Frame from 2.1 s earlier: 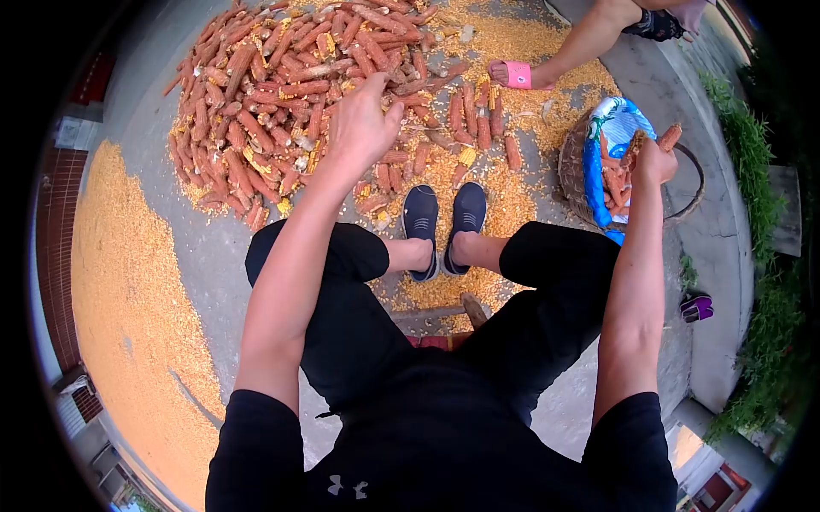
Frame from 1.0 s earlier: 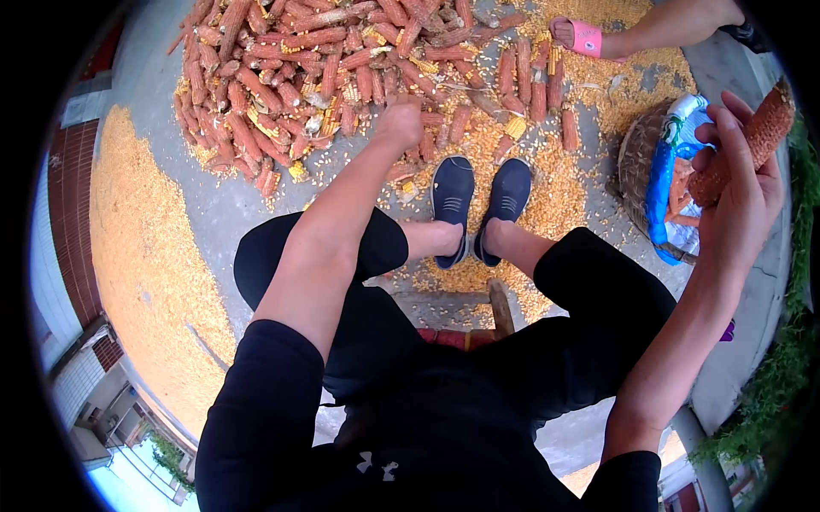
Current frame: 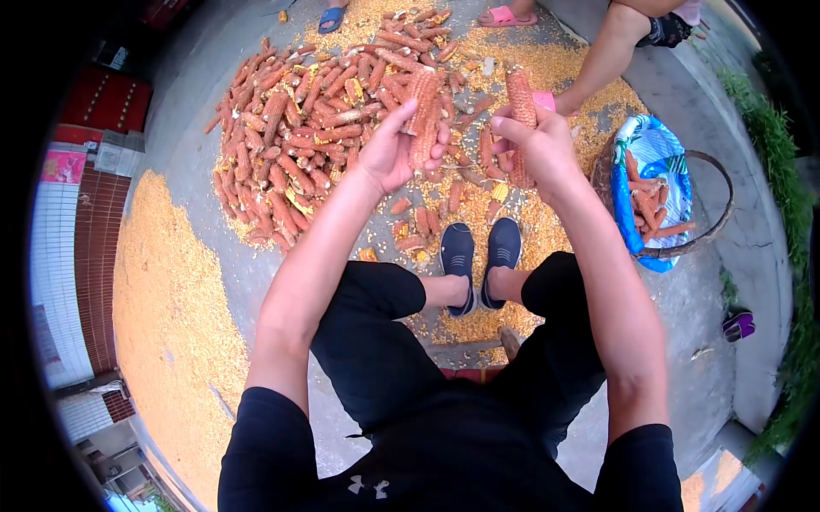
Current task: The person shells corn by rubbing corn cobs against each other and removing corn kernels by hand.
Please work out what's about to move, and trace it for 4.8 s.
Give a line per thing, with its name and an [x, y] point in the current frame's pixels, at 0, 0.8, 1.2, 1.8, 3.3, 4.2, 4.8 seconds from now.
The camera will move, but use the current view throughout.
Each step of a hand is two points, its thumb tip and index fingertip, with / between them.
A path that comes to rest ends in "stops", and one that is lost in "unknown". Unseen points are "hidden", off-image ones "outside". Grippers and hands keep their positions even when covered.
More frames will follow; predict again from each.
long bare red corn cob: [521, 122] [543, 126] [673, 156] [647, 127] [598, 117] [516, 123] [505, 119]
bare red corn cob: [422, 118] [515, 133] [641, 173] hidden hidden hidden hidden
pair of short red corn cobs: hidden hidden hidden [426, 220] [432, 212] [462, 138] [444, 130]
left hand: [413, 100]/[448, 102] [511, 171]/[501, 116] [400, 151]/[390, 146] [401, 202]/[386, 195] [438, 206]/[431, 195] [479, 149]/[487, 131] [466, 138]/[478, 124]
right hand: [495, 123]/[498, 120] [514, 115]/[520, 109] [653, 150]/[666, 164] [628, 114]/[633, 110] [569, 112]/[574, 99] [486, 130]/[488, 117] [478, 118]/[482, 113]

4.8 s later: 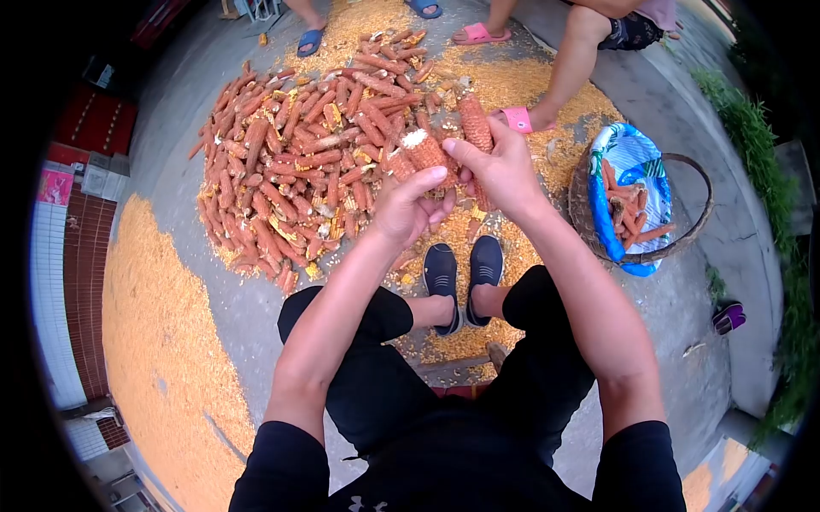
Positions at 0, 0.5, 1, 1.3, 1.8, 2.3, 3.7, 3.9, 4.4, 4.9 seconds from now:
long bare red corn cob: [478, 143] [470, 155] [470, 162] [480, 156] [471, 159] [554, 166] [550, 149] [531, 157] [488, 179] [482, 171]
pair of short red corn cobs: [419, 159] [418, 166] [407, 158] [411, 155] [444, 160] [526, 160] hidden hidden hidden hidden
red corn cob with a few yellow kernels: [402, 260] [402, 260] [402, 260] [402, 260] [402, 260] hidden hidden [403, 220] [411, 177] [442, 181]
left hand: [440, 166]/[452, 150] [445, 171]/[453, 172] [418, 154]/[448, 161] [410, 151]/[446, 158] [459, 183]/[463, 196] [535, 218]/[528, 186] [406, 257]/[404, 251] [411, 229]/[407, 228] [406, 147]/[440, 168] [446, 159]/[448, 163]
right hand: [451, 145]/[456, 138] [454, 157]/[452, 152] [452, 149]/[449, 146] [460, 146]/[458, 143] [436, 173]/[456, 149] [516, 168]/[526, 151] [532, 134]/[530, 128] [512, 146]/[514, 142] [462, 166]/[465, 163] [452, 147]/[457, 153]

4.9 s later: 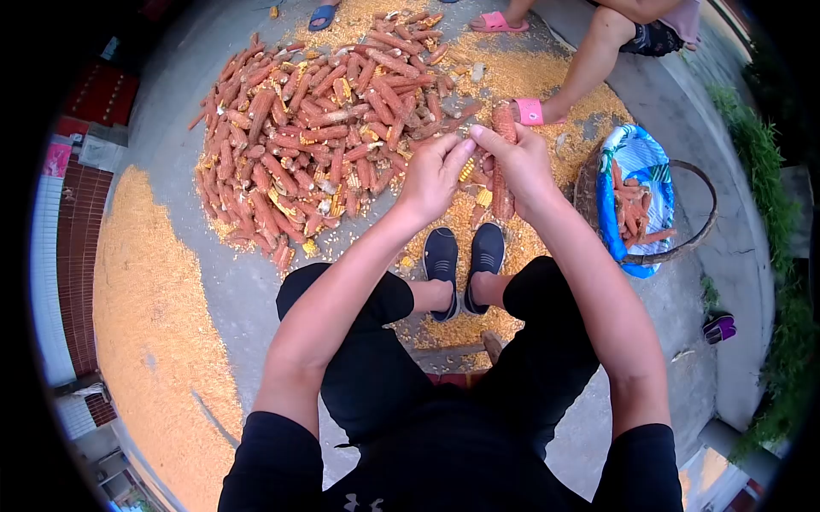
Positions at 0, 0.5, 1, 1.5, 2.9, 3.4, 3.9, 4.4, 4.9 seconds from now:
long bare red corn cob: [504, 156] [489, 158] [491, 156] [490, 156] [474, 159] stops
red corn cob with a few yellow kernels: [465, 161] [446, 181] [450, 173] [446, 181] [429, 149] [430, 145] [431, 150] [424, 154] [431, 152]
left hand: [468, 141]/[468, 146] [443, 142]/[465, 159] [464, 155]/[469, 152] [448, 134]/[470, 150] [412, 122]/[439, 157] [406, 117]/[439, 160] [412, 120]/[440, 171] [423, 135]/[429, 179] [433, 146]/[447, 162]
right hand: [476, 129]/[479, 135] [454, 138]/[460, 138] [458, 133]/[465, 137] [459, 134]/[466, 141] [447, 131]/[449, 140] [440, 134]/[450, 145] [449, 139]/[451, 136] stops

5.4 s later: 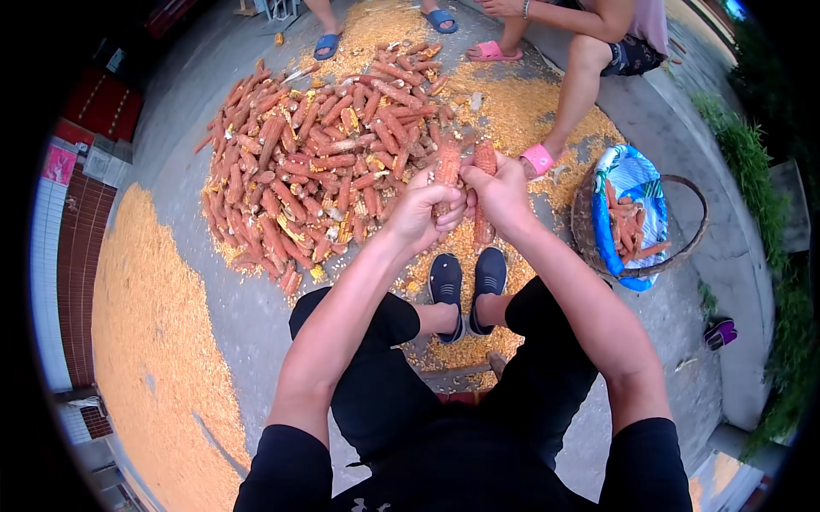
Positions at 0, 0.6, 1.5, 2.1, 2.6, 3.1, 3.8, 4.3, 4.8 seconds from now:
long bare red corn cob: [484, 187] [498, 180] [513, 183] [546, 179] [664, 198] [618, 188] [587, 189] [539, 186] [501, 207]
red corn cob with a few yellow kernels: [446, 175] [460, 173] [458, 185] [500, 175] [637, 227] hidden hidden hidden hidden
dark-tipped corn cob with many yellow kernels: hidden hidden hidden hidden [361, 285] [361, 285] [389, 257] [464, 155] [456, 192]
left hand: [458, 186]/[470, 173] [478, 192]/[474, 160] [446, 173]/[449, 174] [440, 177]/[436, 170] [404, 183]/[404, 178] [358, 240]/[348, 241] [380, 253]/[369, 248] [449, 154]/[440, 146] [455, 179]/[438, 171]
right hand: [464, 167]/[461, 165] [479, 146]/[479, 152] [485, 178]/[485, 163] [524, 187]/[525, 168] [647, 194]/[650, 195] [605, 163]/[607, 153] [582, 151]/[587, 137] [516, 154]/[517, 166] [478, 158]/[481, 159]

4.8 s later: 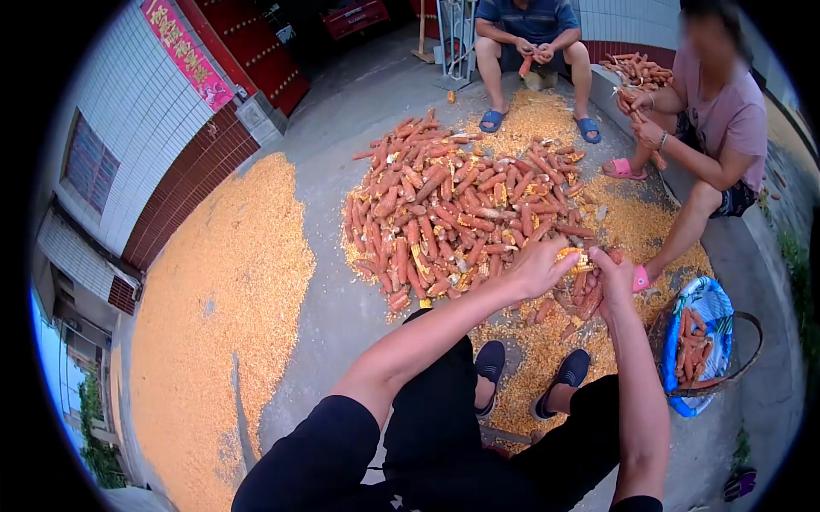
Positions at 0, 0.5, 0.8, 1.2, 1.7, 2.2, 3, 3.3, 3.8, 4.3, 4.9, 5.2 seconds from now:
long bare red corn cob: [598, 288] [609, 284] [613, 277] [632, 276] [623, 283] [613, 288] [603, 281] stops
dark-tipped corn cob with many yellow kernels: [577, 261] [597, 260] [598, 265] [616, 265] [612, 254] [605, 253] [591, 248] stops
left hand: [575, 258]/[565, 251] [603, 256]/[585, 256] [602, 245]/[594, 259] [607, 247]/[614, 277] [617, 273]/[615, 271] [608, 288]/[615, 263] [599, 281]/[606, 257] [592, 272]/[594, 249] [590, 273]/[588, 255] [594, 276]/[593, 265] [592, 278]/[592, 269] [590, 267]/[588, 280]
right hand: [593, 249]/[595, 251] [606, 244]/[605, 253] [606, 243]/[606, 248] [624, 249]/[621, 248] [621, 252]/[615, 256] [608, 261]/[606, 260] [598, 254]/[596, 254] stops

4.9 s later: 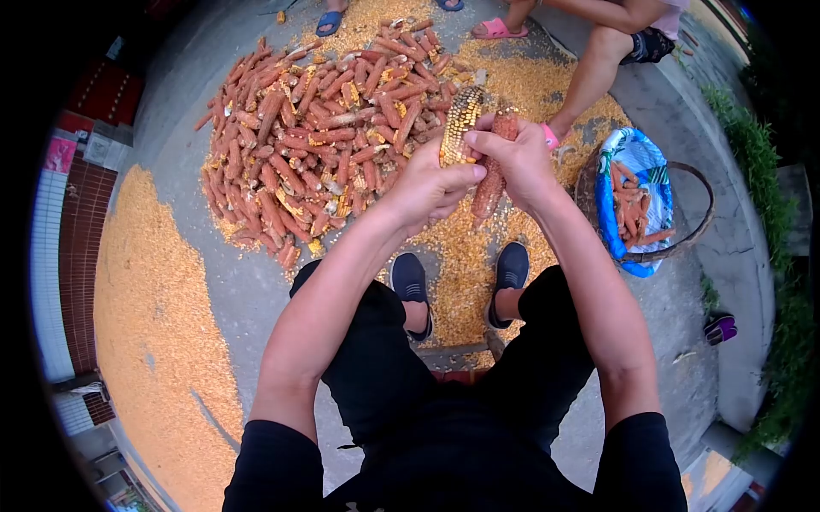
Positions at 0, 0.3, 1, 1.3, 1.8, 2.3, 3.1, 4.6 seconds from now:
long bare red corn cob: [496, 166] [498, 167] [490, 173] [484, 166] [471, 188] [463, 171] [474, 185] [463, 210]
dark-tipped corn cob with many yellow kernels: [460, 128] [459, 131] [447, 132] [430, 144] [418, 142] [417, 149] [406, 142] [417, 143]
left hand: [485, 169]/[481, 154] [477, 154]/[480, 172] [436, 122]/[469, 134] [443, 117]/[452, 125] [419, 111]/[439, 114] [426, 128]/[431, 111] [413, 103]/[414, 106] [420, 123]/[442, 140]
right hand: [469, 134]/[472, 129] [477, 132]/[477, 128] [457, 146]/[458, 135] [449, 161]/[453, 149] [431, 158]/[434, 153] [428, 170]/[445, 150] [440, 151]/[440, 153] [452, 135]/[444, 154]

